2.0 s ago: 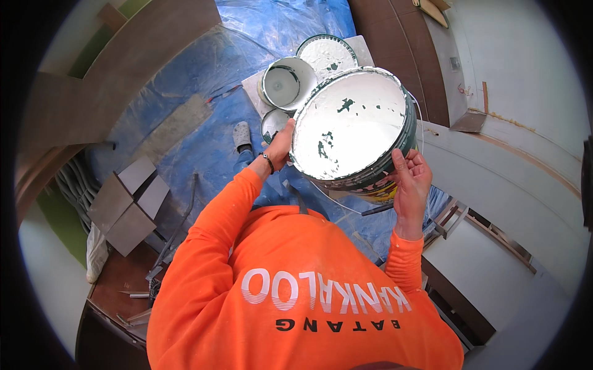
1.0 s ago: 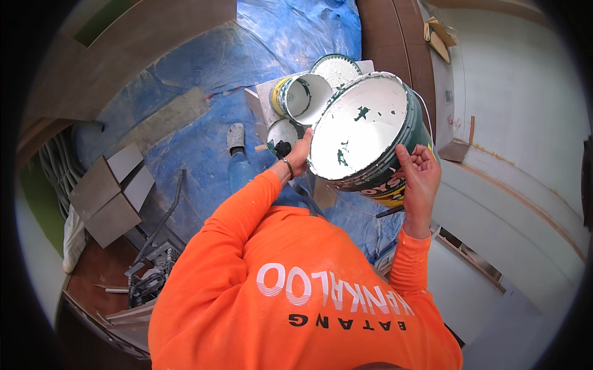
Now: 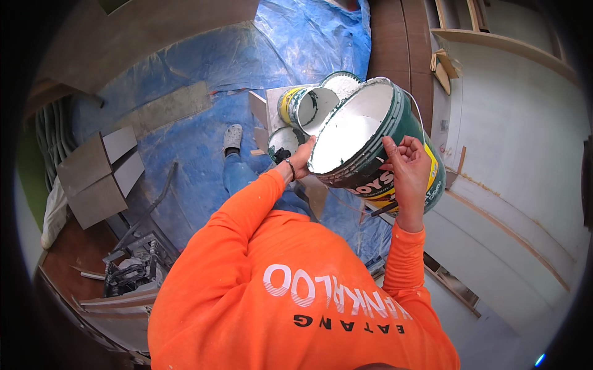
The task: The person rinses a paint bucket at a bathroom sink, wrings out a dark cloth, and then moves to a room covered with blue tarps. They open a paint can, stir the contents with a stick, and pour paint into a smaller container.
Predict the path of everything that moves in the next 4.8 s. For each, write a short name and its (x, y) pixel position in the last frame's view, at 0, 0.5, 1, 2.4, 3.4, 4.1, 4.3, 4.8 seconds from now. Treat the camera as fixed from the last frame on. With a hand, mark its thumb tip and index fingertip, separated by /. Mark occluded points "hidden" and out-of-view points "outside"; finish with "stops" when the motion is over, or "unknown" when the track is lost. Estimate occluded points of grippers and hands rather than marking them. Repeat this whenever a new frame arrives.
large green paint bucket: (378, 145) (379, 147) (380, 152) (388, 158) stops
left hand: (313, 135)/(328, 144) (315, 137)/(329, 145) (317, 139)/(330, 147) (323, 138)/(333, 146) stops
right hand: (387, 138)/(394, 142) (389, 141)/(396, 146) (396, 150)/(402, 154) (406, 164)/(411, 168) (409, 164)/(412, 167) stops

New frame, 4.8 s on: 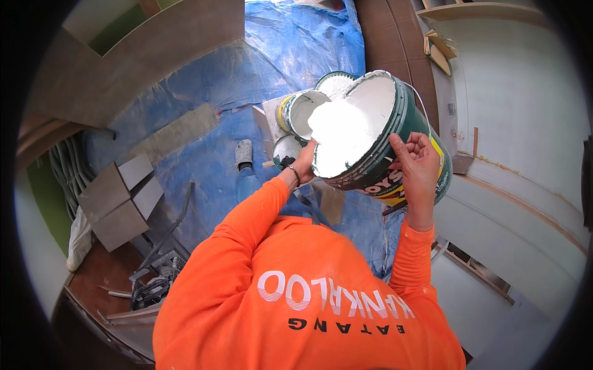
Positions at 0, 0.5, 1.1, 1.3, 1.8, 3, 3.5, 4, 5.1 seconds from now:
large green paint bucket: (382, 140) (386, 142) (385, 140) (386, 139) (370, 133) (375, 162) (362, 173) stops
left hand: (319, 131)/(333, 139) (321, 138)/(335, 144) (314, 132)/(329, 138) (312, 130)/(326, 137) (308, 121)/(316, 131) (333, 131)/(325, 125) (331, 150)/(324, 140) (337, 137)/(335, 132) (332, 159)/(326, 140)
right hand: (393, 130)/(402, 137) (388, 130)/(397, 135) (392, 130)/(401, 137) (396, 131)/(402, 138) (411, 150)/(407, 158) (379, 206)/(382, 197) (361, 210)/(364, 201) (359, 211)/(362, 202) (353, 215)/(353, 207)

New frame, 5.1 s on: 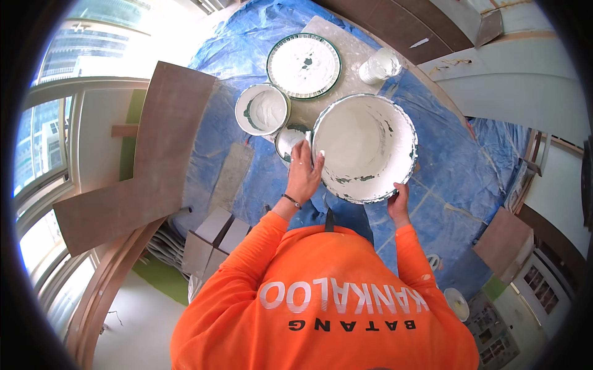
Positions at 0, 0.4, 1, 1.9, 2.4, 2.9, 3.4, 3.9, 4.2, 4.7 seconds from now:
large green paint bucket: (363, 148) (364, 145) (355, 142) (350, 130) (350, 130) (349, 130) (349, 130) (349, 130) (349, 130) (345, 145)
round green bucket lid: (304, 66) (304, 66) (304, 66) (304, 66) (304, 66) (304, 66) (304, 66) (303, 58) (295, 35) (355, 134)
left hand: (320, 150)/(304, 133) (356, 107)/(347, 86) (246, 125)/(239, 113) (235, 133)/(239, 118) (248, 124)/(250, 108) (247, 110)/(249, 95) (261, 59)/(251, 47) (270, 47)/(264, 41) (274, 42)/(268, 20) (343, 191)/(361, 174)
right hand: (396, 183)/(397, 170) (390, 178)/(393, 164) (398, 163)/(398, 151) (389, 162)/(378, 155) (402, 167)/(384, 156) (419, 165)/(402, 157) (414, 157)/(401, 151) (400, 206)/(386, 204) (404, 194)/(390, 187) (411, 154)/(398, 141)

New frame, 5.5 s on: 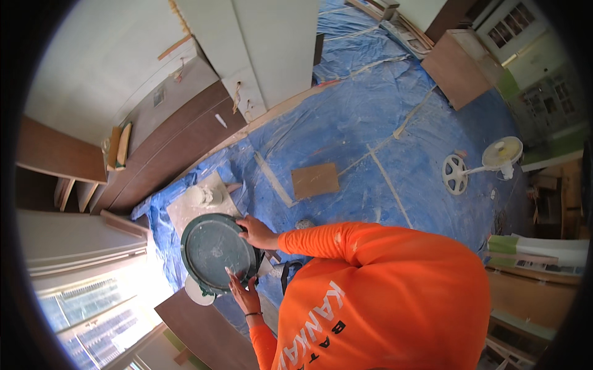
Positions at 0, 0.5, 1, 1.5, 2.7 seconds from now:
large green paint bucket: (228, 259) (228, 256) (227, 262) (221, 288) (390, 246)
round green bucket lid: (219, 253) (220, 249) (217, 256) (220, 278) (402, 246)
left hand: (251, 278)/(225, 268) (253, 281)/(225, 271) (215, 327)/(201, 333) (216, 345)/(203, 348) (267, 269)/(260, 251)
right hand: (239, 235)/(236, 222) (234, 224)/(234, 213) (247, 235)/(253, 225) (219, 236)/(226, 253) (384, 233)/(383, 236)

